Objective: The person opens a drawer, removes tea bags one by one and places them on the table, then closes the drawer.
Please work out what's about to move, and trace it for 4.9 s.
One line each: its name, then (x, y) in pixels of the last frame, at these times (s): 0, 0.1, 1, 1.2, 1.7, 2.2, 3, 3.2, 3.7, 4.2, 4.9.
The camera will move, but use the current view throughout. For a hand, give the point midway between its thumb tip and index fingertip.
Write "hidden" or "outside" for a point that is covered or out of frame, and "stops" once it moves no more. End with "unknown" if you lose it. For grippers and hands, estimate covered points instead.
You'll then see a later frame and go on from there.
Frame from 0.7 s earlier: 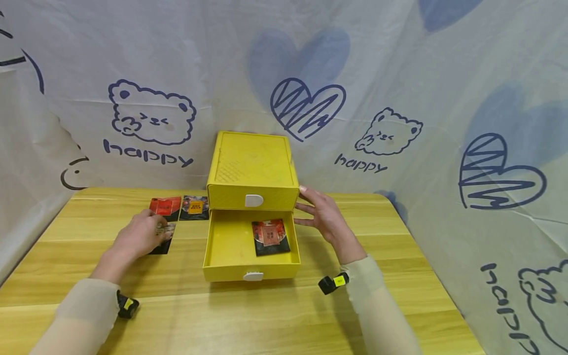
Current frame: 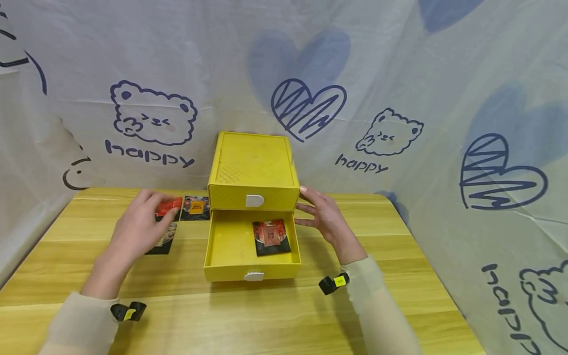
red and black tea bag: (271, 237) (271, 237) (271, 237) (271, 237) (271, 237) (276, 238) (275, 241) (275, 242) (273, 239) (270, 236) (258, 232)
left hand: (180, 205) (183, 204) (235, 218) (246, 223) (263, 235) (270, 244) (272, 244) (270, 245) (265, 242) (265, 237) (257, 232)

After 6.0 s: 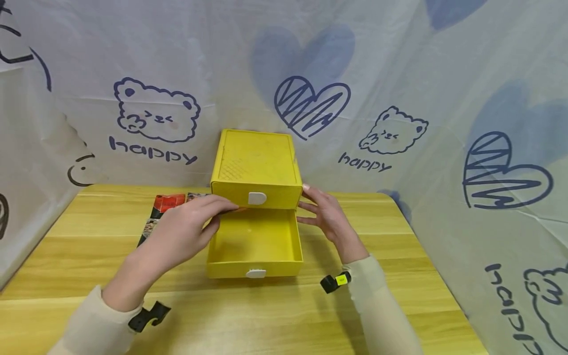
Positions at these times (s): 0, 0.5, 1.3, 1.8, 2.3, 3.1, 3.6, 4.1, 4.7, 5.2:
red and black tea bag: (231, 209) (208, 194) (192, 195) (195, 208) (197, 222) (201, 230) stops
left hand: (231, 211) (206, 197) (189, 199) (189, 213) (189, 223) (194, 228) (205, 235) (205, 232) stops

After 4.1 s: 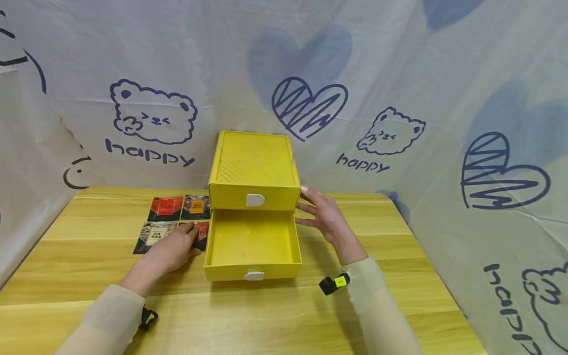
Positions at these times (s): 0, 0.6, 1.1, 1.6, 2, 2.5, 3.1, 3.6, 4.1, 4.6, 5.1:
left hand: (203, 235) (204, 233) (204, 230) (203, 216) (211, 216) (235, 238) (259, 274) stops

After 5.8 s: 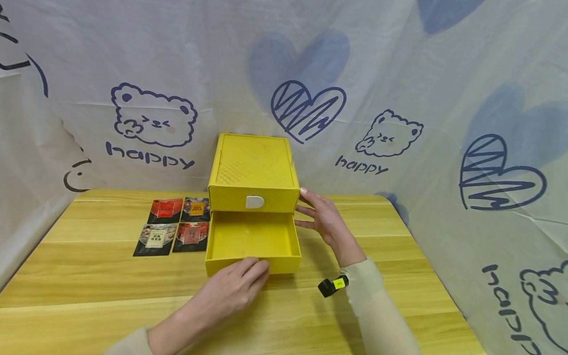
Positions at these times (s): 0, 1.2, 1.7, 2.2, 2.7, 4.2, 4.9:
yellow drawer with white handle: (253, 246) (252, 235) (252, 231) (252, 227) (252, 223) stops
left hand: (262, 267) (259, 244) (260, 235) (259, 228) (259, 224) (261, 235) (258, 240)

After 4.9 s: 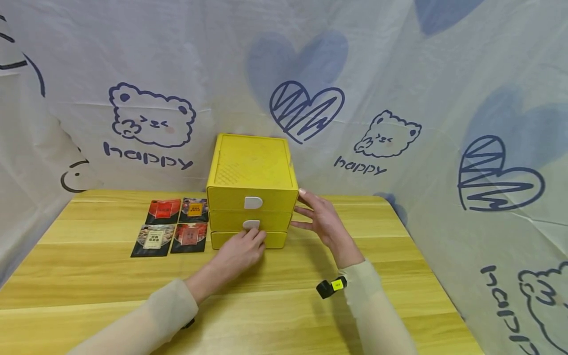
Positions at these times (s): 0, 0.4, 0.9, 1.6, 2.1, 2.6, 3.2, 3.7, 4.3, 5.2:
yellow drawer with white handle: (248, 241) (249, 241) (249, 242) (249, 247) (248, 252) (248, 256) (247, 262) (249, 268) stops
left hand: (256, 240) (257, 241) (256, 243) (256, 253) (255, 261) (253, 269) (254, 280) (257, 289) (259, 292) (252, 250)

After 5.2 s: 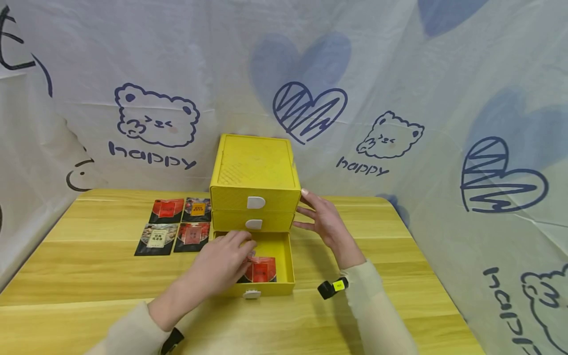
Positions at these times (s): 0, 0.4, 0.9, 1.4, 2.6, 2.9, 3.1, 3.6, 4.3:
red and black tea bag: (244, 268) (244, 268) (242, 265) (241, 264) (243, 258) (243, 254) (244, 252) (244, 250) (236, 249)
left hand: (254, 249) (243, 258) (238, 264) (236, 270) (236, 264) (234, 256) (234, 253) (234, 249) (227, 245)

